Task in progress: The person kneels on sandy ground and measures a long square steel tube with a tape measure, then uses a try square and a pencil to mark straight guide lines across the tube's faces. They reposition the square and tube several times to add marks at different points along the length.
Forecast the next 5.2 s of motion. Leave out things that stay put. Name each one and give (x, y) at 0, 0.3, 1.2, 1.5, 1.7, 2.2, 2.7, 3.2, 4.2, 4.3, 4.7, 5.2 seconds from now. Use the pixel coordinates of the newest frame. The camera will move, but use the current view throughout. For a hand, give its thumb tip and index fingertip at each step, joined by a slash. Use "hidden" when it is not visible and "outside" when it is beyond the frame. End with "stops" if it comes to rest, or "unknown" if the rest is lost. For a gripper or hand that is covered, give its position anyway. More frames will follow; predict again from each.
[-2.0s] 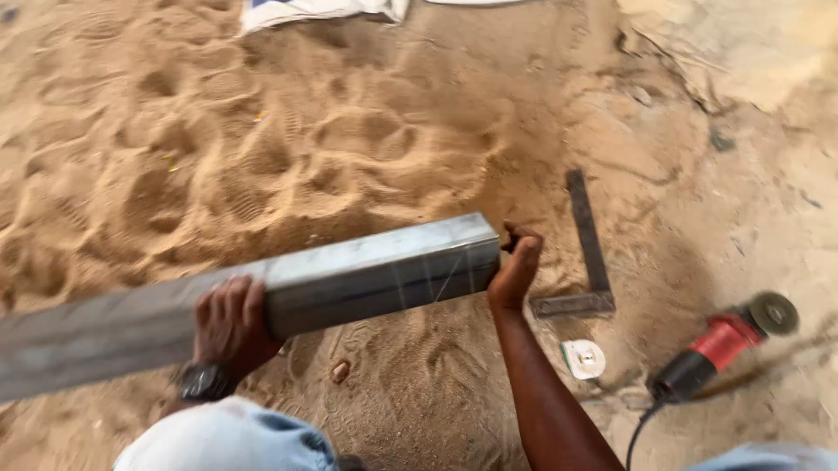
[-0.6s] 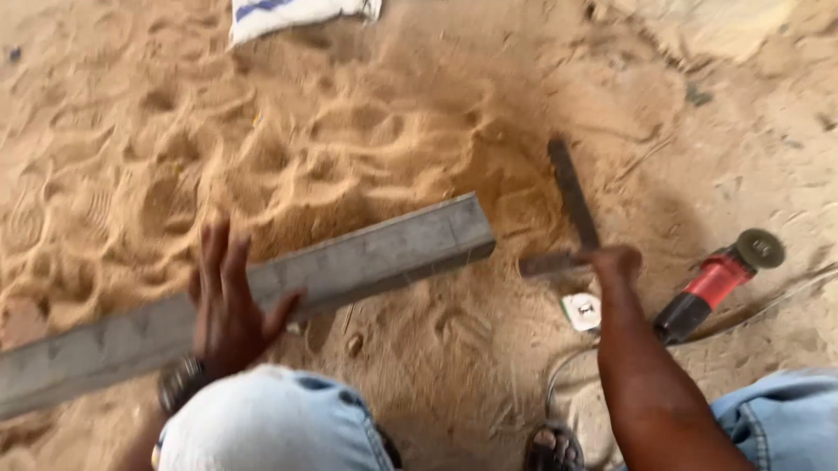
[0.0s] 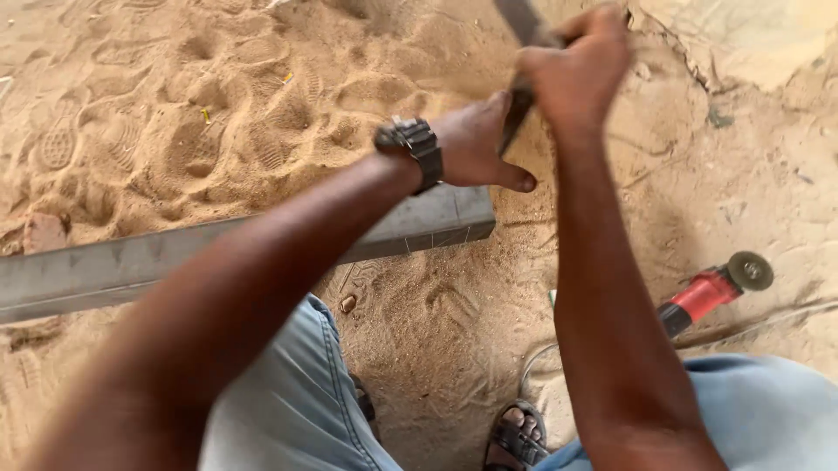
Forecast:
L-shaped metal try square: (530, 37) (481, 45) (433, 190) (434, 189) (438, 187) (439, 183) stops
small white chalk pencil: hidden hidden (529, 114) (526, 116) (524, 115) (505, 124) (453, 182) (450, 182) (462, 228) (463, 212) (451, 182) hidden
left hand: (537, 188)/(510, 109) (503, 148)/(473, 109) (419, 263)/(411, 239) (421, 263)/(416, 236) (422, 267)/(419, 238) (422, 261)/(420, 237) stops
right hand: (545, 59)/(566, 39) (489, 78)/(511, 56) (530, 120)/(539, 100) (526, 122)/(529, 109) (524, 121)/(528, 109) (508, 130)/(507, 122) (457, 180)/(458, 178) (451, 177)/(455, 177) (465, 229)/(464, 231) (465, 210)/(465, 212) (454, 178)/(456, 177) (469, 226)/(471, 230)

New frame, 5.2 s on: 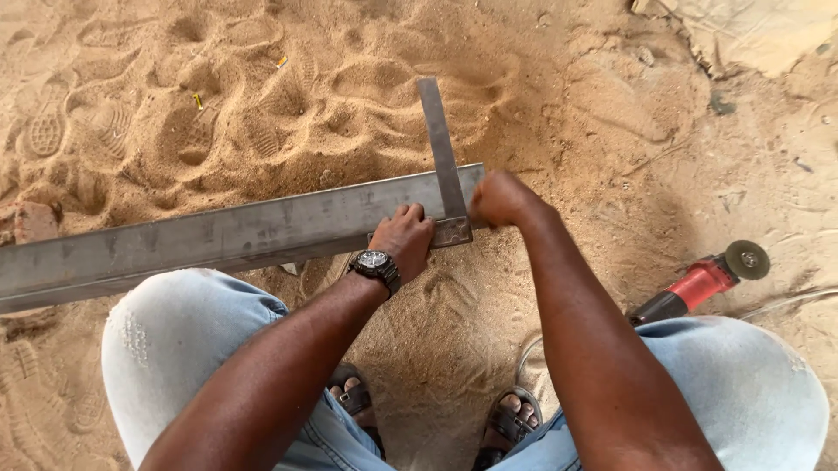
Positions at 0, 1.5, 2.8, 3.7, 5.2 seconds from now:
L-shaped metal try square: (445, 167) (400, 178) (393, 177) (392, 179) (417, 176)
small white chalk pencil: hidden (486, 43) (408, 174) (418, 177) (454, 164)
left hand: (425, 246)/(424, 231) (376, 253)/(374, 230) (377, 248)/(371, 236) (375, 251)/(372, 239) (400, 245)/(396, 229)
right hand: (476, 215)/(478, 219) (488, 50)/(493, 43) (410, 170)/(412, 170) (421, 178)/(422, 178) (458, 162)/(460, 163)

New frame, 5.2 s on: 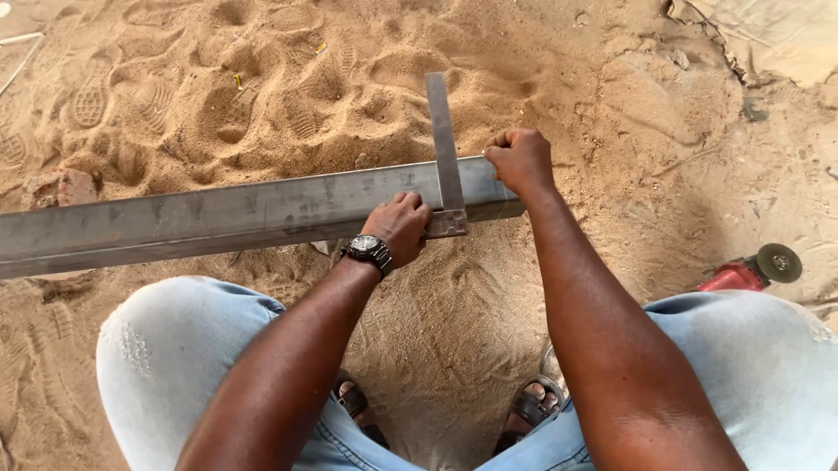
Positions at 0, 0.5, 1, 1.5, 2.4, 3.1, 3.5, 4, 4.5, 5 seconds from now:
L-shaped metal try square: (446, 162) (451, 160) (450, 159) (450, 159) (451, 159) (446, 161) (445, 159) (445, 158) (440, 152) (447, 63)
small white chalk pencil: (484, 153) (482, 152) (464, 160) (461, 160) (465, 174) (467, 163) (461, 161) (469, 208) hidden hidden
left hand: (424, 231)/(422, 214) (430, 236)/(426, 216) (427, 231)/(423, 220) (428, 234)/(426, 219) (428, 234)/(427, 218) (424, 231)/(422, 222) (425, 231)/(424, 220) (424, 231)/(425, 218) (409, 225)/(410, 209) (433, 151)/(428, 115)
right hand: (489, 151)/(491, 152) (487, 151)/(488, 152) (471, 160)/(472, 157) (466, 157)/(467, 157) (470, 176)/(474, 178) (473, 163)/(474, 161) (465, 163)/(466, 162) (470, 207)/(471, 207) (559, 92)/(553, 89) (493, 103)/(481, 115)

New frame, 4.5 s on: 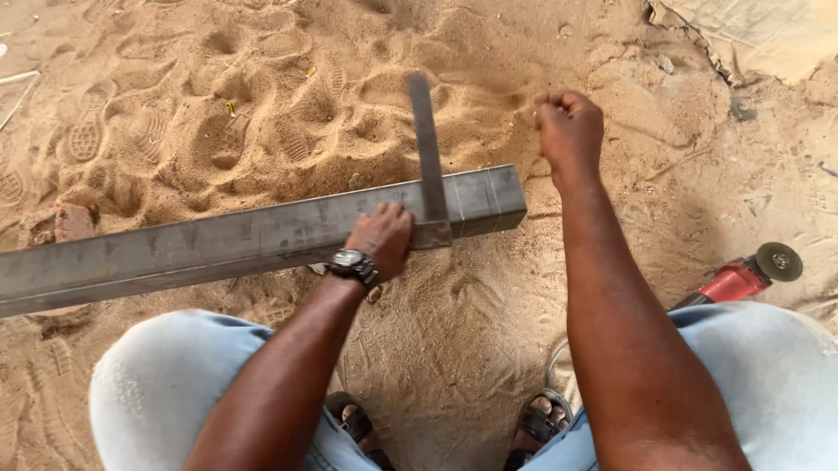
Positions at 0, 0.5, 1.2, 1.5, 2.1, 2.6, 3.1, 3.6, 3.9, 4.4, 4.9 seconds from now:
long square steel tube: (264, 242) (264, 242) (264, 242) (264, 242) (264, 242) (284, 261) (237, 275) (228, 275) (166, 285) (259, 250) (270, 242)
L-shaped metal try square: (431, 170) (435, 85) (621, 128) (613, 183) (557, 206) stops
left hand: (404, 243)/(404, 227) (425, 170)/(418, 135) (399, 226)/(368, 174) (399, 263)/(380, 180) (393, 271)/(381, 189) (384, 272)/(382, 198) (399, 282)/(399, 216) (403, 264)/(404, 222) (417, 228)/(407, 212) (402, 250)/(374, 200) (389, 259)/(384, 177)
right hand: (544, 108)/(539, 105) (482, 122)/(470, 133) (639, 143)/(630, 155) (613, 174)/(605, 182) (531, 224)/(516, 226) (521, 224)/(506, 232) (538, 246)/(525, 253) (547, 211)/(536, 231) (553, 176)/(562, 197) (572, 176)/(540, 202) (521, 209)/(512, 224)

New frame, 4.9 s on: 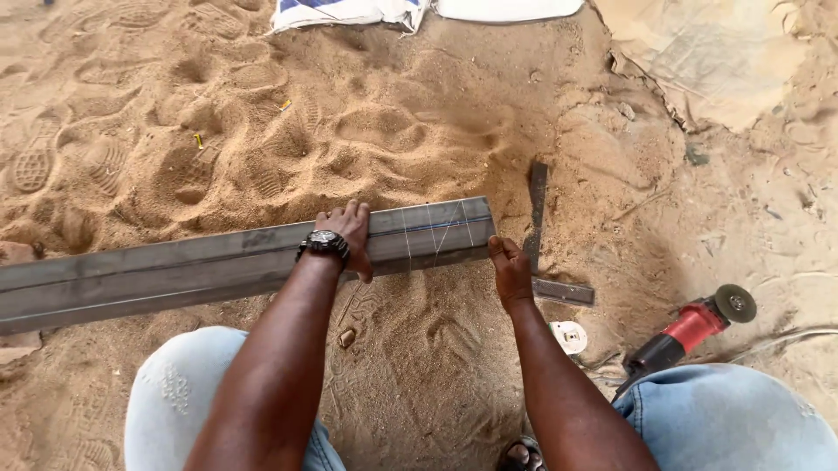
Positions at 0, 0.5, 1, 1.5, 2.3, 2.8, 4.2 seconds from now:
long square steel tube: (249, 263) (234, 282) (251, 275) (251, 267) (237, 268) (249, 271) (279, 264)
left hand: (366, 284)/(362, 203) (358, 291)/(363, 222) (365, 289)/(365, 226) (365, 267)/(372, 216) (365, 261)/(371, 218) (372, 284)/(366, 217) (368, 294)/(371, 226)
right hand: (493, 237)/(484, 251) (488, 250)/(486, 256) (493, 250)/(494, 265) (489, 218)/(495, 253) (484, 205)/(487, 232) (480, 211)/(486, 226) (553, 316)/(549, 290)

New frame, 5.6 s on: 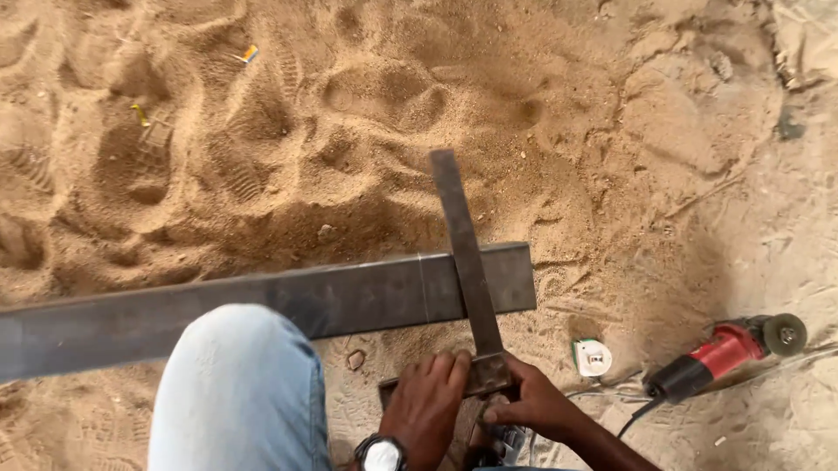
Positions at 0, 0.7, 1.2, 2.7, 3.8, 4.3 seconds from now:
L-shaped metal try square: (473, 285) (480, 273) (469, 269) (474, 268) (482, 237) (486, 281)
small white chalk pencil: hidden (573, 295) (524, 260) (506, 260) (493, 222) (502, 226)
left hand: (449, 399)/(462, 355) (449, 371)/(454, 337) (442, 368)/(451, 335) (448, 368)/(457, 336) (440, 324)/(460, 289) (442, 332)/(461, 296)
right hand: (489, 409)/(479, 372) (574, 304)/(580, 295) (534, 267)/(530, 256) (514, 269)/(512, 258) (499, 224)/(502, 220) (507, 232)/(512, 222)

